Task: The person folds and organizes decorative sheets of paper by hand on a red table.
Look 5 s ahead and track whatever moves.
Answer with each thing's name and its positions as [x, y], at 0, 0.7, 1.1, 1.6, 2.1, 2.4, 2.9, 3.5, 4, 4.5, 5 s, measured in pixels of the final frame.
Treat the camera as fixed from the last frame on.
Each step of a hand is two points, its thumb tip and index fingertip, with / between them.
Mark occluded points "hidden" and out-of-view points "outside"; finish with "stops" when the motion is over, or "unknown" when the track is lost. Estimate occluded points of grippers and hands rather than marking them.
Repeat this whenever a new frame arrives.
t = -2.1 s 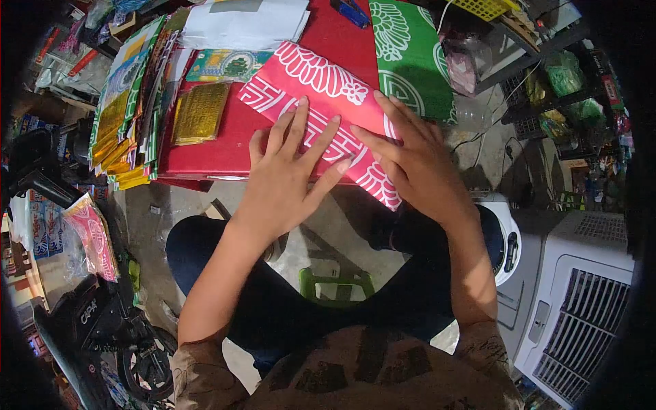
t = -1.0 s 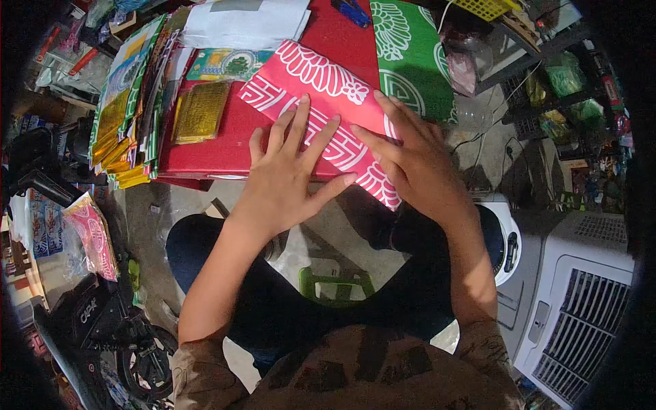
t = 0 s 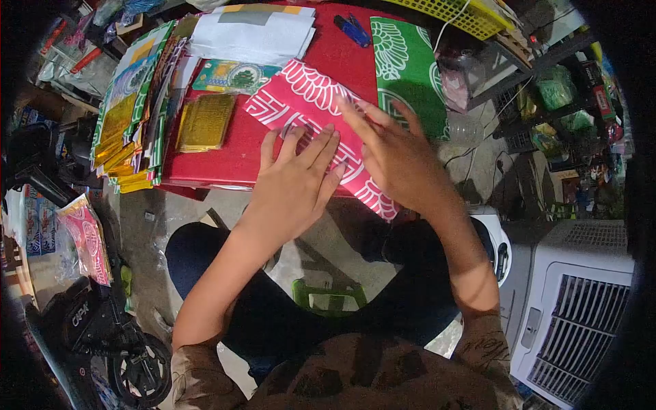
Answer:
folded pink paper sheet with white patterns: [333, 131] [334, 130] [334, 132] [335, 132] [336, 132] [336, 129] [338, 128] [336, 127] [339, 132] [344, 134] [345, 138]
left hand: [339, 171]/[333, 136] [335, 173]/[336, 136] [336, 171]/[335, 135] [335, 172]/[333, 139] [334, 175]/[332, 139] [330, 169]/[331, 140] [367, 127]/[367, 105] [314, 94]/[314, 67] stops
right hand: [365, 149]/[346, 101] [379, 133]/[372, 79] [363, 145]/[356, 95] [345, 148]/[349, 103] [335, 138]/[346, 97] [345, 142]/[359, 109] [346, 151]/[356, 112] [343, 142]/[358, 110] [342, 147]/[366, 113] [368, 186]/[413, 151] [384, 201]/[425, 165]

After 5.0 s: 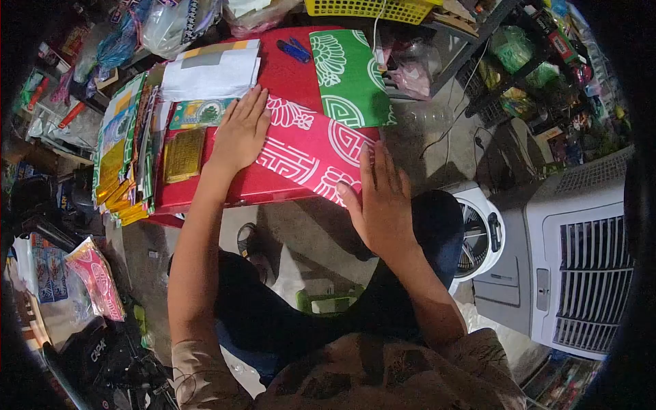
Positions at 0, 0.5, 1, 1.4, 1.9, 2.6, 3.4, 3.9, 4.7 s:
folded pink paper sheet with white patterns: [304, 146] [299, 143] [316, 112] [359, 56] [352, 76] stops
plastic-wrapped pack of yellow and pink patterned paper: [96, 278] [96, 278] [96, 278] [96, 278] [96, 278] [96, 278] [94, 278] [93, 278] [82, 285]
left hand: [265, 116]/[263, 91] [282, 152]/[275, 122] [281, 159]/[283, 133] [297, 158]/[295, 134] [327, 163]/[324, 128] [242, 178]/[218, 144] [119, 298]/[107, 297] [113, 303]/[114, 306] unknown
right hand: [341, 191]/[370, 150] [349, 168]/[377, 144] [379, 119]/[385, 98] [358, 118]/[342, 93] [348, 133]/[337, 105] [265, 166]/[246, 143] [141, 334]/[122, 316] [141, 338]/[128, 321] [103, 214]/[131, 176]

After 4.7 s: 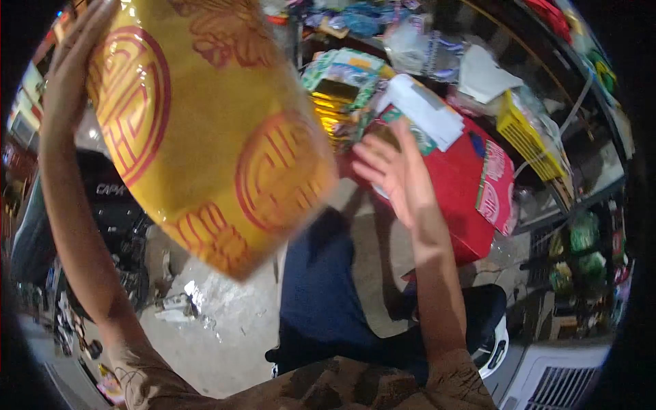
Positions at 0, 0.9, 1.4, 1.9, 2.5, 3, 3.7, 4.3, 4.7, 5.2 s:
plastic-wrapped pack of yellow and pink patterned paper: [210, 128] [474, 186] [461, 177] [464, 179] [476, 213] [470, 206] [475, 212] stops
left hand: [97, 35]/[107, 7] [439, 148]/[438, 150] [414, 123]/[417, 129] [394, 115]/[387, 105] [465, 188]/[461, 189] [458, 175]/[456, 176] [471, 190]/[466, 192] [469, 201]/[462, 199] stops
right hand: [398, 126]/[385, 123] [528, 205]/[523, 194] [515, 201]/[509, 194] [509, 197]/[504, 190] [480, 209]/[478, 204] [485, 207]/[484, 195] [475, 210]/[487, 198] [474, 213]/[481, 208] [472, 214]/[479, 210] [478, 215]/[486, 209]

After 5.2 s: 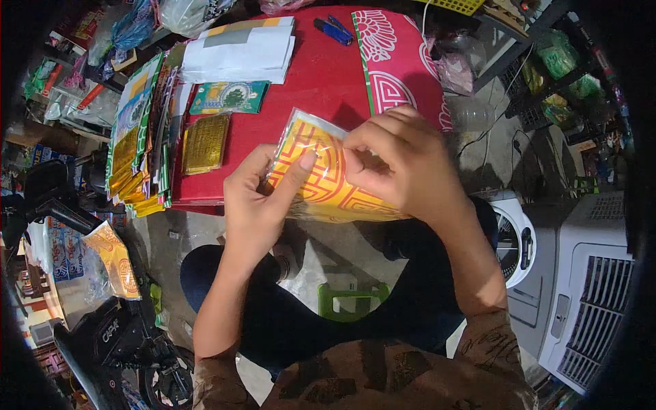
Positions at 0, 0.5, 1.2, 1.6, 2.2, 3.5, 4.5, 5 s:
plastic-wrapped pack of yellow and pink patterned paper: [333, 179] [334, 188] [342, 191] [322, 176] [314, 172] [285, 157] [291, 156] [291, 155]
left hand: [309, 159]/[305, 157] [309, 162]/[307, 163] [308, 166]/[305, 168] [266, 148]/[269, 151] [247, 143]/[252, 144] [358, 205]/[347, 151] [360, 203]/[358, 154] [360, 201]/[356, 153]
right hand: [353, 165]/[359, 148] [343, 168]/[352, 148] [353, 142]/[362, 133] [352, 175]/[373, 141] [365, 153]/[386, 140] [360, 140]/[371, 135] [384, 151]/[391, 144] [381, 157]/[389, 152]

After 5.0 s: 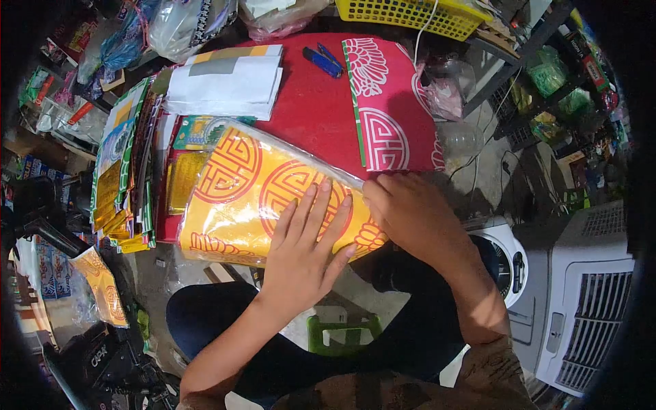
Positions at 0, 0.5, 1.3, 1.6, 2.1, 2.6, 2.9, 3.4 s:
plastic-wrapped pack of yellow and pink patterned paper: [277, 202] [279, 205] [292, 210] stops
right hand: [371, 203]/[379, 197] [377, 196]/[385, 192] [392, 203]/[398, 194] [400, 187]/[411, 178] [395, 220]/[407, 197] [389, 217]/[397, 206] [382, 228]/[395, 211] [411, 209]/[423, 198]

